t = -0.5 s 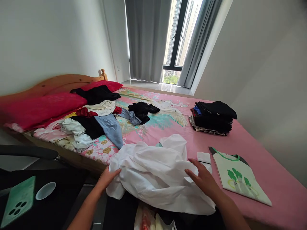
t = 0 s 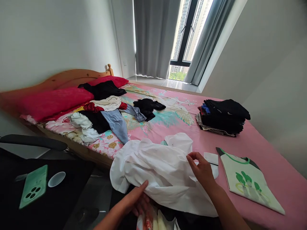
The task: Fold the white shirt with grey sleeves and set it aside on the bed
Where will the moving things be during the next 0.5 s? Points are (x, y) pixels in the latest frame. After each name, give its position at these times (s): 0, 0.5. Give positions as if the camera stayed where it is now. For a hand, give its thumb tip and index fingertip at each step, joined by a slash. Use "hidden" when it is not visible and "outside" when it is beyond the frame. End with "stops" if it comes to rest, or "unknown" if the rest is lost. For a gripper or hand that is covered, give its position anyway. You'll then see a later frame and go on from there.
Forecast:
left hand: (148, 181)/(148, 202) (140, 180)/(142, 176)
right hand: (188, 157)/(188, 158) (203, 155)/(202, 157)

